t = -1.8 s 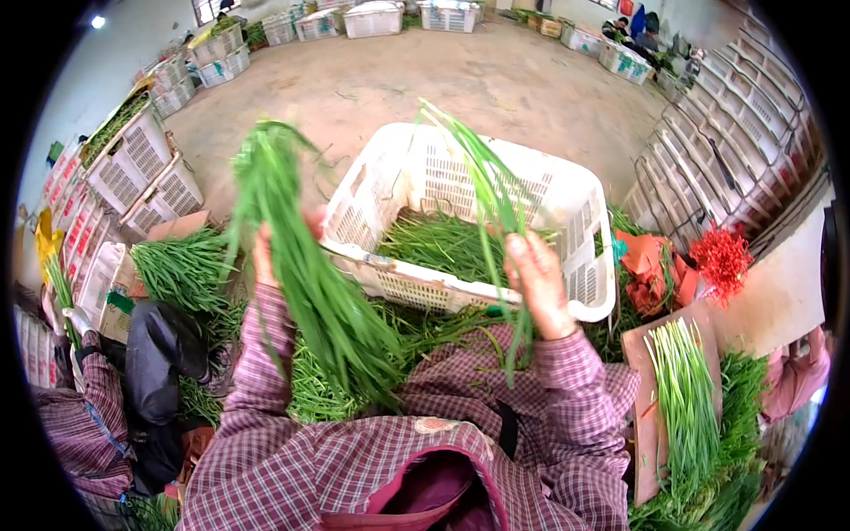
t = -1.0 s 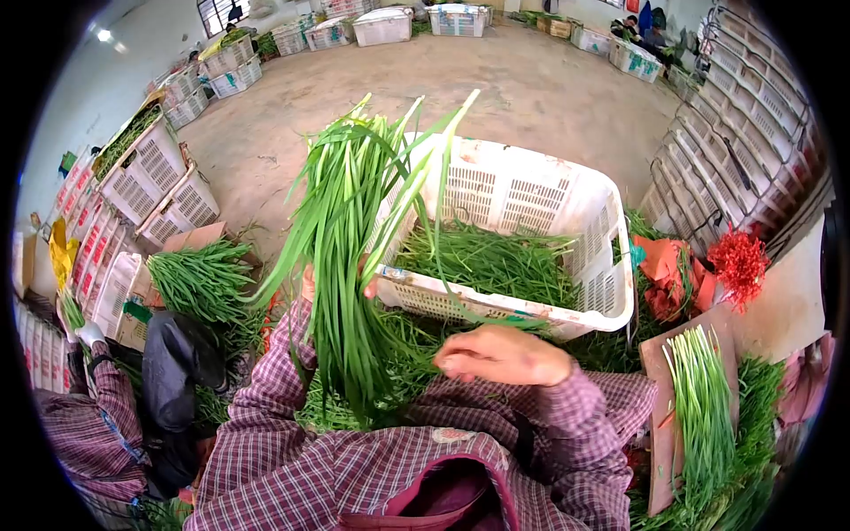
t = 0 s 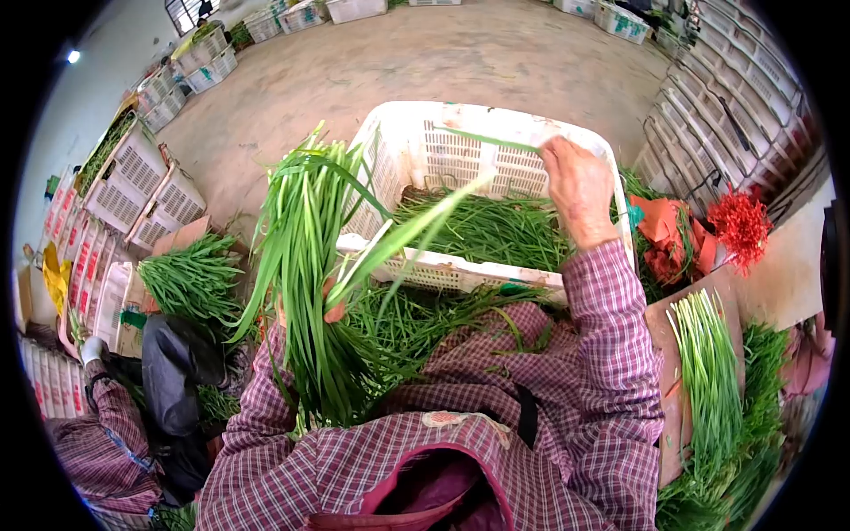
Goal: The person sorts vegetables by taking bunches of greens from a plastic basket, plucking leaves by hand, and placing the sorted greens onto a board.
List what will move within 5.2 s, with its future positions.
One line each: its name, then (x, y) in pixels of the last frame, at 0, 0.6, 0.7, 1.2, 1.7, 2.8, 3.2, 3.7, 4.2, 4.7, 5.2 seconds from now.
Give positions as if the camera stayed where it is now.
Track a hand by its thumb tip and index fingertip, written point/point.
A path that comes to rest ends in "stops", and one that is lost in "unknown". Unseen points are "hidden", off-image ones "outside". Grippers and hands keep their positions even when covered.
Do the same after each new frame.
large bunch of garlic chives: (308, 259) (333, 268) (335, 269) (337, 269) (323, 260) (320, 268) (317, 278) (323, 256) (370, 273) (354, 277) (324, 262)
small handful of garlic chives: hidden (445, 191) (487, 175) (410, 237) (434, 255) (430, 251) (515, 214) (450, 258) (423, 293) (414, 300) (491, 244)
left hand: (286, 295)/(320, 298) (289, 302)/(355, 292) (292, 304)/(353, 291) (311, 304)/(352, 299) (291, 299)/(338, 270) (290, 319)/(327, 329) (292, 320)/(325, 328) (309, 276)/(337, 269) (356, 333)/(358, 278) (386, 352)/(383, 312) (335, 335)/(333, 284)
right hand: (547, 147)/(551, 150) (491, 102)/(463, 114) (591, 74)/(564, 67) (376, 218)/(376, 223) (391, 225)/(397, 236) (367, 248)/(395, 172) (479, 158)/(470, 171) (383, 250)/(407, 210) (372, 282)/(382, 250) (358, 292)/(367, 253) (448, 204)/(444, 214)

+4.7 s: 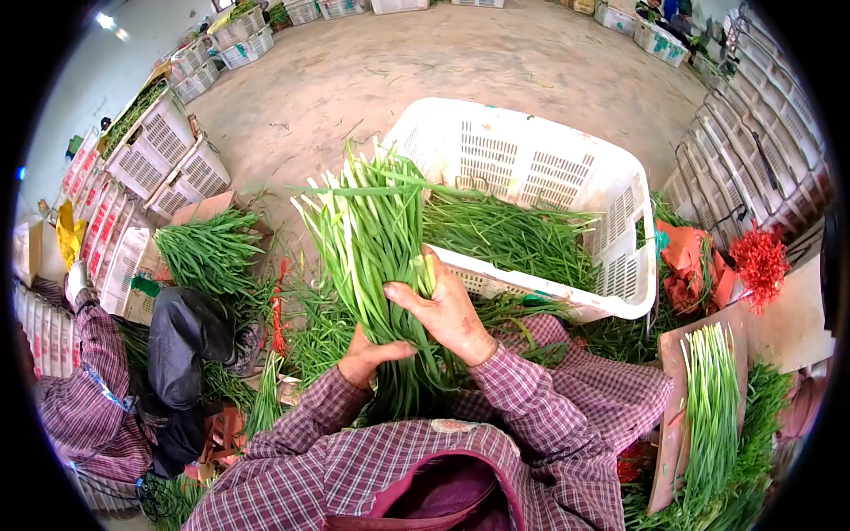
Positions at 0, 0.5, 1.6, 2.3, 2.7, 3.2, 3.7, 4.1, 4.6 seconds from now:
large bunch of garlic chives: (385, 272) (353, 252) (360, 264) (348, 255) (361, 257) (375, 260) (356, 262) (368, 279) (335, 268)
small handful of garlic chives: (445, 303) (530, 256) (560, 183) (524, 202) (496, 228) (520, 226) (540, 216) (506, 232) (578, 230)
left hand: (408, 351)/(408, 310) (356, 327)/(359, 276) (341, 334)/(354, 275) (315, 331)/(335, 282) (327, 333)/(345, 271) (335, 327)/(351, 288) (318, 308)/(332, 266) (334, 309)/(351, 270) (320, 289)/(330, 243)
right hand: (389, 288)/(402, 249) (493, 210)/(487, 220) (525, 149)/(523, 150) (469, 160)/(467, 150) (429, 230)/(428, 194) (466, 208)/(463, 195) (483, 219)/(478, 206) (441, 236)/(436, 225) (530, 216)/(534, 223)

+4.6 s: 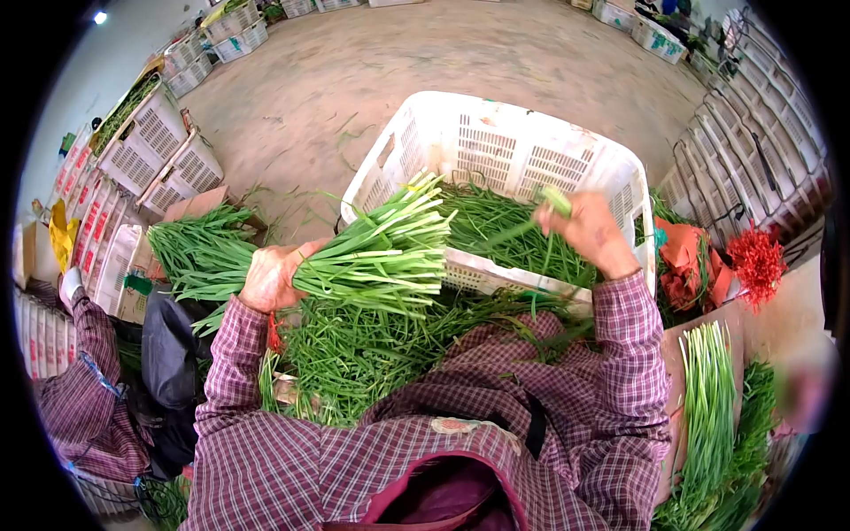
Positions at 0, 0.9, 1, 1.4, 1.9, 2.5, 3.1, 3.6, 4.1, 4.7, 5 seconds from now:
large bunch of garlic chives: (332, 265) (336, 254) (336, 253) (343, 252) (341, 249) (327, 237) (328, 236) (344, 231) (349, 234) (307, 208) (347, 205)
small handful of garlic chives: (582, 228) (572, 225) (565, 223) (527, 245) (531, 237) (554, 250) (567, 249) (498, 253) (504, 250) (555, 278) (511, 252)
left hand: (316, 288)/(326, 240) (303, 266)/(338, 220) (301, 263)/(339, 221) (315, 254)/(362, 216) (324, 261)/(364, 207) (296, 254)/(321, 202) (292, 251)/(323, 199) (319, 239)/(361, 192) (331, 245)/(366, 198) (293, 251)/(287, 203) (326, 256)/(322, 208)
right hand: (533, 214)/(536, 220) (523, 200)/(532, 202) (509, 201)/(521, 197) (431, 235)/(450, 223) (468, 208)/(466, 191) (487, 230)/(497, 216) (513, 227)/(522, 222) (421, 230)/(443, 224) (452, 223)/(452, 218) (503, 280)/(511, 264) (442, 221)/(459, 217)

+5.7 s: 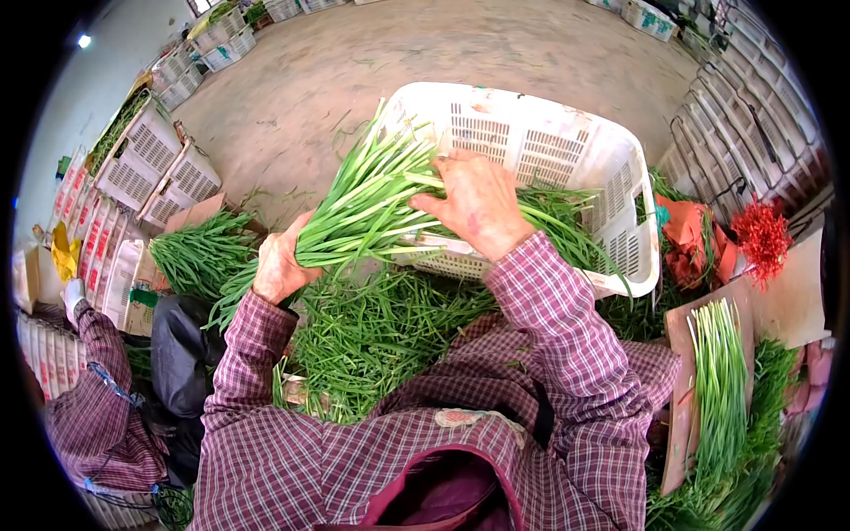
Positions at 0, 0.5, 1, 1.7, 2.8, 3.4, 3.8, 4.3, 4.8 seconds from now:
large bunch of garlic chives: (352, 216) (327, 218) (353, 221) (357, 234) (369, 250) (319, 250) (325, 249) (319, 253) (312, 244)
small handful of garlic chives: (521, 212) (563, 204) (473, 229) (466, 232) (493, 218) (593, 178) (482, 224) (584, 157) (510, 223)
left hand: (321, 264)/(320, 213) (306, 275)/(306, 226) (342, 287)/(345, 241) (353, 299)/(358, 258) (347, 333)/(361, 284) (311, 324)/(324, 312) (315, 330)/(336, 317) (306, 325)/(330, 316) (302, 320)/(325, 315)
right hand: (422, 196)/(439, 172) (521, 175)/(525, 166) (412, 201)/(414, 192) (397, 206)/(414, 184) (443, 162)/(450, 184) (671, 120)/(647, 116) (443, 152)/(441, 155) (657, 76)/(633, 73) (451, 156)/(445, 142)

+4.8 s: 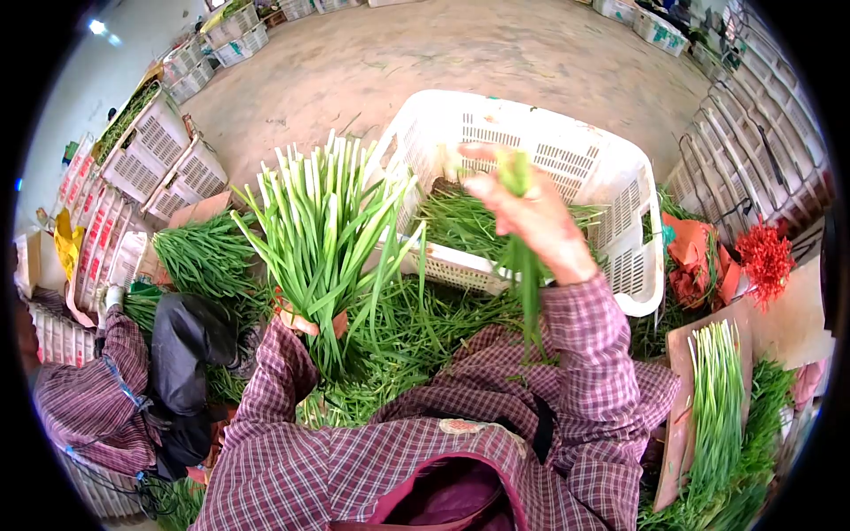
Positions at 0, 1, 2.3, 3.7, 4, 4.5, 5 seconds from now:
large bunch of garlic chives: (321, 252) (351, 255) (387, 264) (399, 284) (404, 282) (363, 273) (386, 282)
small handful of garlic chives: (525, 246) (438, 262) (470, 257) (520, 214) (528, 209) (594, 208) (476, 207)
left hand: (308, 328)/(332, 324) (342, 338)/(357, 320) (372, 329)/(401, 302) (392, 343)/(407, 293) (395, 339)/(408, 298) (350, 335)/(368, 309) (375, 345)/(390, 295)
right hand: (471, 176)/(463, 160) (408, 191)/(413, 180) (430, 175)/(437, 182) (430, 212)/(438, 182) (430, 201)/(445, 167) (519, 173)/(537, 154) (405, 187)/(418, 169)

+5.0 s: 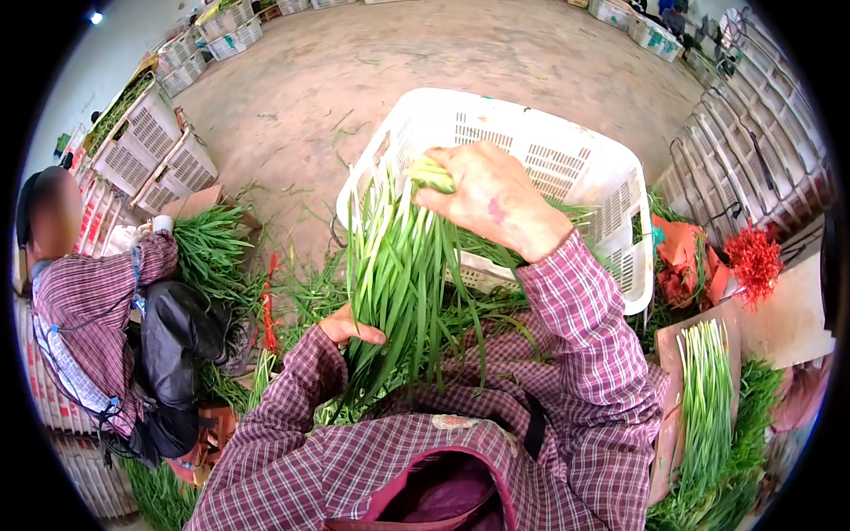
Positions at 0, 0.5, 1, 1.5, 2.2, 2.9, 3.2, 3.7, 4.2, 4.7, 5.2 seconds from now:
large bunch of garlic chives: (392, 281) (400, 283) (368, 268) (371, 253) (354, 246) (346, 256) (357, 253) (309, 246) (434, 226) (580, 304) (591, 327)
small handful of garlic chives: (491, 212) (539, 216) (606, 187) (479, 239) (462, 253) (514, 253) (451, 245) (553, 256) (525, 262) hidden hidden
left hand: (381, 344)/(394, 294) (386, 345)/(401, 295) (356, 332)/(365, 297) (362, 314)/(363, 288) (351, 312)/(363, 282) (343, 325)/(355, 286) (357, 321)/(363, 275) (310, 310)/(327, 296) (385, 308)/(410, 316) (563, 375)/(579, 337) (551, 384)/(558, 341)
right hand: (424, 190)/(435, 173) (448, 204)/(450, 186) (565, 140)/(571, 119) (413, 176)/(430, 174) (385, 215)/(422, 168) (461, 235)/(460, 210) (389, 189)/(402, 187) (501, 214)/(509, 198) (538, 132)/(498, 145) (639, 218)/(593, 204) (655, 259)/(625, 232)

